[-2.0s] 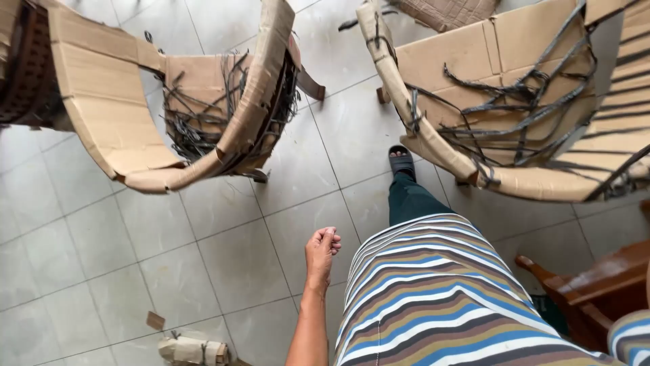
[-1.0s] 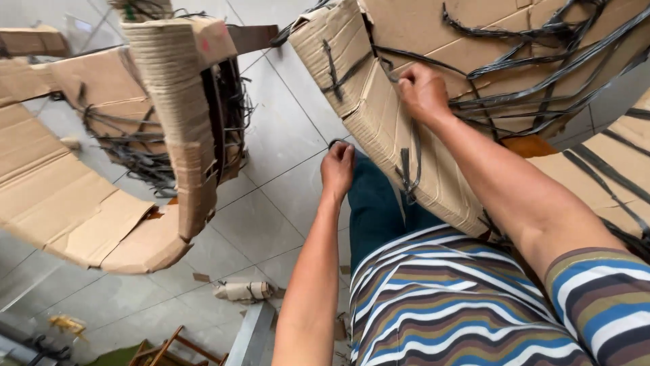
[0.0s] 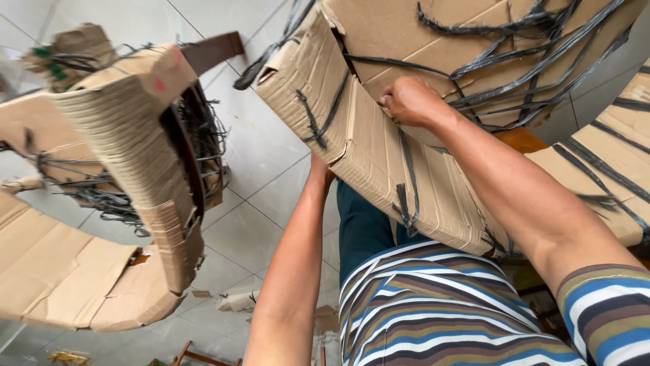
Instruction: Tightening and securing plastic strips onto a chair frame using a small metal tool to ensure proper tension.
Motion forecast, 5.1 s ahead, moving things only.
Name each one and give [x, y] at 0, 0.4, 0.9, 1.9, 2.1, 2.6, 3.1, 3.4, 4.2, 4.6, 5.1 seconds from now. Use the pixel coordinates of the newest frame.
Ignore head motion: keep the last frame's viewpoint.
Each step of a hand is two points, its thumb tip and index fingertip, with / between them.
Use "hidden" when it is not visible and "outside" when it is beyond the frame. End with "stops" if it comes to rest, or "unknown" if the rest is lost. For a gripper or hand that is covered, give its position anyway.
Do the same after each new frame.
black plastic strip: [384, 105] [390, 133] [387, 240] [355, 242] [370, 239] [346, 220] [338, 207] [332, 207] [349, 224] [352, 220] [353, 220]
left hand: [351, 147]/[347, 137] [313, 194]/[315, 203] [361, 236]/[364, 223] [370, 229]/[369, 218] [364, 211]/[363, 202] [360, 206]/[364, 209] [335, 187]/[344, 196] [322, 178]/[334, 181] [359, 218]/[344, 212] [354, 213]/[350, 215] [353, 210]/[357, 216]
right hand: [383, 101]/[381, 105] [430, 122]/[429, 129] [425, 224]/[426, 214] [381, 228]/[385, 230] [393, 241]/[398, 241] [366, 224]/[357, 211] [353, 209]/[355, 205] [349, 216]/[354, 217] [354, 211]/[362, 209] [359, 214]/[369, 210] [356, 215]/[368, 208]

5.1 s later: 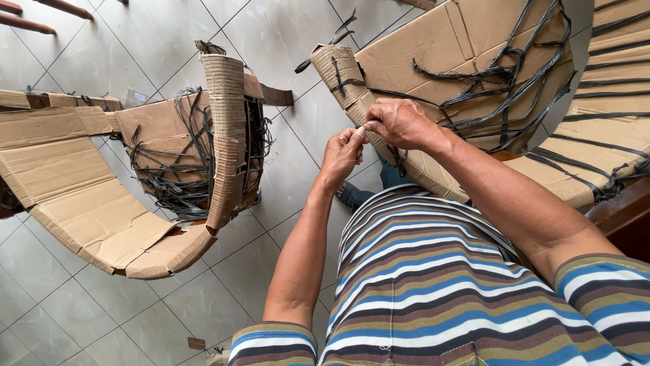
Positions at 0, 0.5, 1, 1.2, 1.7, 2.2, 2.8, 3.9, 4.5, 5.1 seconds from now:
black plastic strip: [363, 128] [381, 117] [367, 108] [364, 112] [358, 111] [355, 118] [356, 121] [369, 116] stops
left hand: [363, 129]/[366, 141] [359, 120]/[367, 122] [374, 120]/[373, 119] [372, 119]/[372, 120] [363, 125]/[350, 105] [360, 128]/[353, 106] [365, 128]/[362, 124] [418, 132]/[412, 133] [417, 122]/[411, 128] [416, 121]/[410, 125]
right hand: [365, 126]/[373, 126] [402, 110]/[404, 114] [379, 95]/[366, 87] [372, 113]/[367, 117] [366, 117]/[369, 117] [368, 123]/[365, 122] [367, 122]/[367, 126] [483, 135]/[479, 139] [443, 132]/[440, 126] [441, 111]/[440, 110]

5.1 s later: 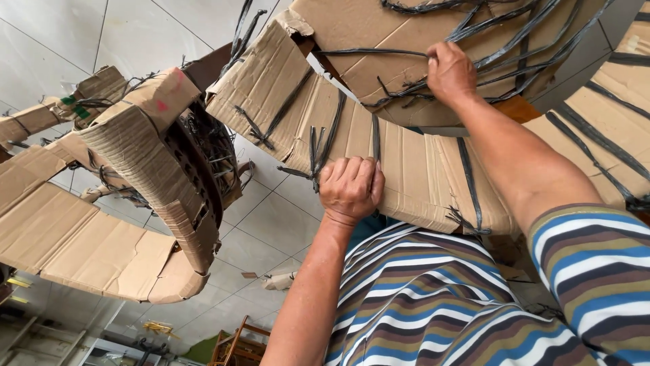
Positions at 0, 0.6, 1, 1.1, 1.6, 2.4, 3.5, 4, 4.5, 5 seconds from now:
black plastic strip: hidden [436, 87] [444, 101] [446, 109] [345, 221] [362, 263] [525, 149] [431, 117] [410, 117] [420, 145]
left hand: [377, 164]/[371, 166] [375, 162]/[369, 165] [389, 174]/[376, 159] [390, 181]/[377, 159] [324, 211]/[331, 202] [206, 273]/[217, 264] [325, 231]/[337, 227] [380, 177]/[378, 169] [391, 173]/[392, 170] [365, 219]/[365, 221]
right hand: [430, 62]/[428, 59] [396, 96]/[399, 94] [401, 128]/[402, 120] [396, 142]/[397, 134] [350, 233]/[348, 227] [528, 259]/[524, 253] [557, 140]/[548, 139] [433, 117]/[428, 115] [406, 118]/[409, 126] [450, 142]/[454, 142]

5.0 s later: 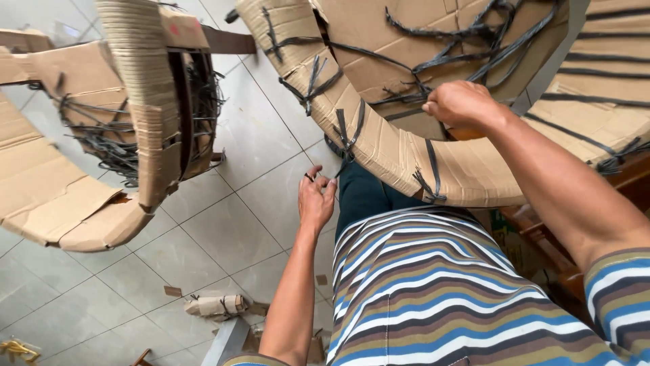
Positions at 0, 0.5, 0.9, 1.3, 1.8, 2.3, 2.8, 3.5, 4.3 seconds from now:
black plastic strip: [401, 115] [401, 159] [392, 158] [382, 152] [372, 152] [380, 156] [382, 159] [381, 164] [375, 171]
left hand: [338, 182]/[336, 188] [388, 175]/[390, 180] [388, 164]/[389, 153] [387, 159]/[391, 162] [375, 150]/[379, 165] [358, 145]/[366, 164] [368, 164]/[370, 158] [379, 177]/[373, 175] [366, 179]/[365, 179]
right hand: [427, 111]/[429, 117] [417, 153]/[419, 158] [400, 169]/[407, 167] [389, 158]/[389, 148] [384, 164]/[380, 150] [377, 172]/[378, 175] [380, 174]/[380, 178] [381, 171]/[380, 173] [377, 168]/[381, 169]

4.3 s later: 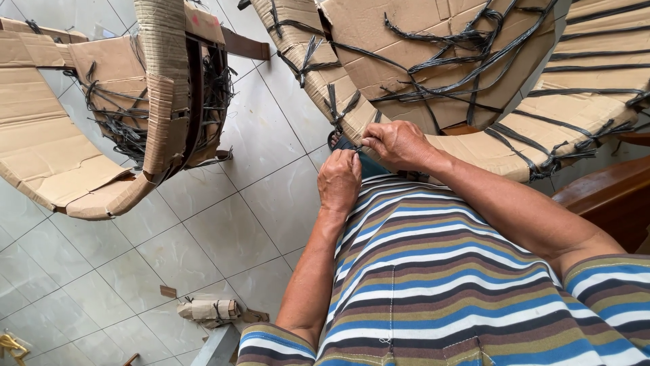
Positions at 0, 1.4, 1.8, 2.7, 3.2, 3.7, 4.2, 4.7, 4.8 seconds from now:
black plastic strip: [363, 145] [360, 137] [357, 139] [366, 133] [363, 132] [358, 124] [361, 132] stops
left hand: [355, 155]/[354, 156] [367, 138]/[369, 139] [368, 137]/[369, 135] [362, 125]/[363, 126] [359, 122]/[359, 123] [360, 131]/[347, 115] [358, 136]/[354, 117] [361, 137]/[360, 131] [362, 138]/[360, 132]
right hand: [363, 139]/[367, 143] [356, 130]/[365, 138] [360, 127]/[360, 133] [371, 126]/[372, 126] [365, 128]/[366, 128] [363, 127]/[362, 123] [367, 131]/[364, 132] stops

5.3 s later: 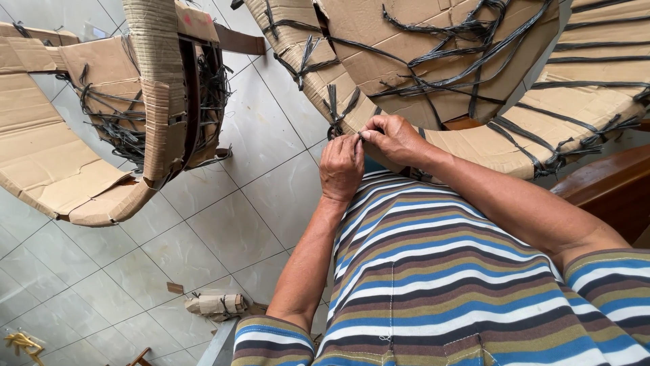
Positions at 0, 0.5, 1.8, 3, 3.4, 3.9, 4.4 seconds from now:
black plastic strip: [362, 134] [362, 138] [371, 120] stops
black plastic strip: hidden hidden hidden [456, 65] [398, 142] [372, 192] [402, 185]
left hand: [359, 141]/[357, 138] [351, 147]/[352, 146] [370, 93]/[367, 98] [369, 98]/[368, 94] [394, 146]/[396, 137] [355, 191]/[349, 189] [360, 207]/[361, 206]
right hand: [365, 134]/[364, 136] [370, 127]/[371, 129] [448, 104]/[445, 103] [475, 79]/[479, 60] [405, 150]/[398, 144] [394, 194]/[392, 193] [458, 167]/[451, 168]

